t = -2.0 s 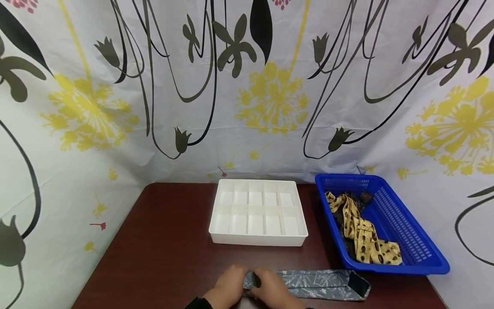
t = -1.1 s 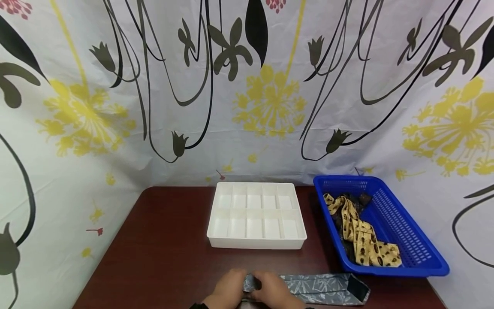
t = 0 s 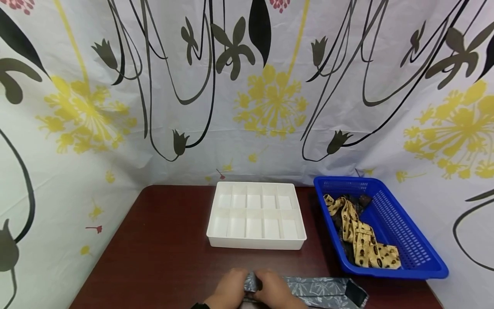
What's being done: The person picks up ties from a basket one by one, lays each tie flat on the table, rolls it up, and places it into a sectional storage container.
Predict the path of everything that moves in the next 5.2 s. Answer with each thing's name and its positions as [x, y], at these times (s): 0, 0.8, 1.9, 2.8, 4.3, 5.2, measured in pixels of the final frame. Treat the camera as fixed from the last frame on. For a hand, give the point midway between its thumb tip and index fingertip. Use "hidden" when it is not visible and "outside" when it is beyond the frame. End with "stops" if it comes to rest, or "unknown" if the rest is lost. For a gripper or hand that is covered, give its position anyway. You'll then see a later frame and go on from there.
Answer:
gray floral tie: [296, 288] [294, 288] [293, 289] [256, 283] stops

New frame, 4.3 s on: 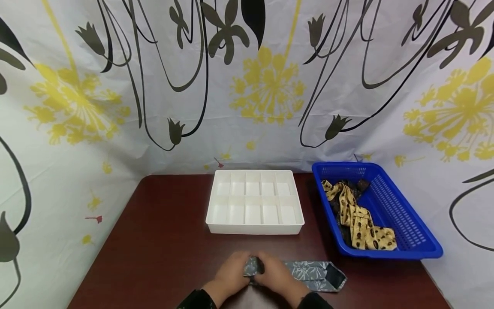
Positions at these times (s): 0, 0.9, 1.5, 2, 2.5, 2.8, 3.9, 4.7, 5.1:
right hand: [256, 271] [259, 272] [259, 272] [264, 270] stops

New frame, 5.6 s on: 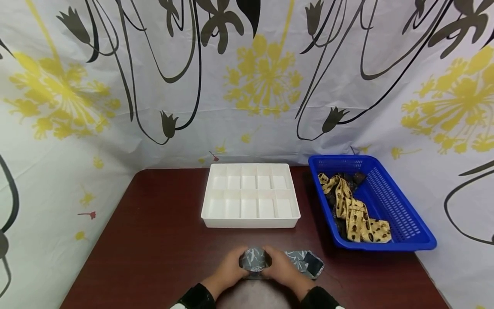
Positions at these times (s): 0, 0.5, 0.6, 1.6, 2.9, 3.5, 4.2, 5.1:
gray floral tie: [255, 261] [259, 263] [262, 264] [260, 265] [258, 261] [265, 262] stops

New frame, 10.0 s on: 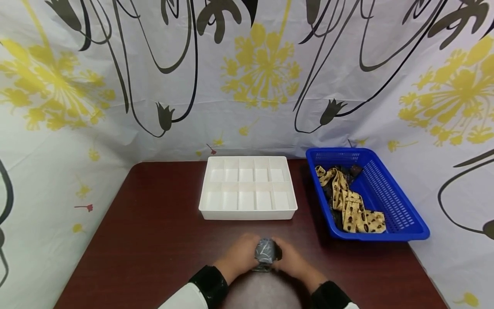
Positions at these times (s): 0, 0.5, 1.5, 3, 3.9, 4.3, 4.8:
gray floral tie: [266, 252] [268, 253] [261, 262] [214, 195] [219, 197] [216, 189] [216, 189]
left hand: [261, 254] [267, 256] [267, 251] [214, 190] [220, 193] stops
right hand: [272, 254] [273, 254] [261, 254] [295, 202] stops

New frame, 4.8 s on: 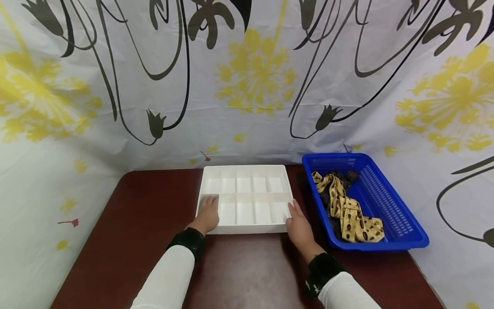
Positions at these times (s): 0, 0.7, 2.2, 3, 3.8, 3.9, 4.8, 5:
gray floral tie: [210, 199] [210, 201] [209, 213] stops
yellow beetle-print tie: [348, 209] [348, 209] [348, 209] [344, 206] [353, 203] [359, 200] [432, 151] [441, 142]
left hand: [217, 203] [218, 206] [316, 214] [332, 234] [334, 240] [334, 240] [334, 239] [332, 226]
right hand: [293, 212] [294, 213] [376, 206] [351, 223] [369, 198] [376, 188] [477, 101] outside

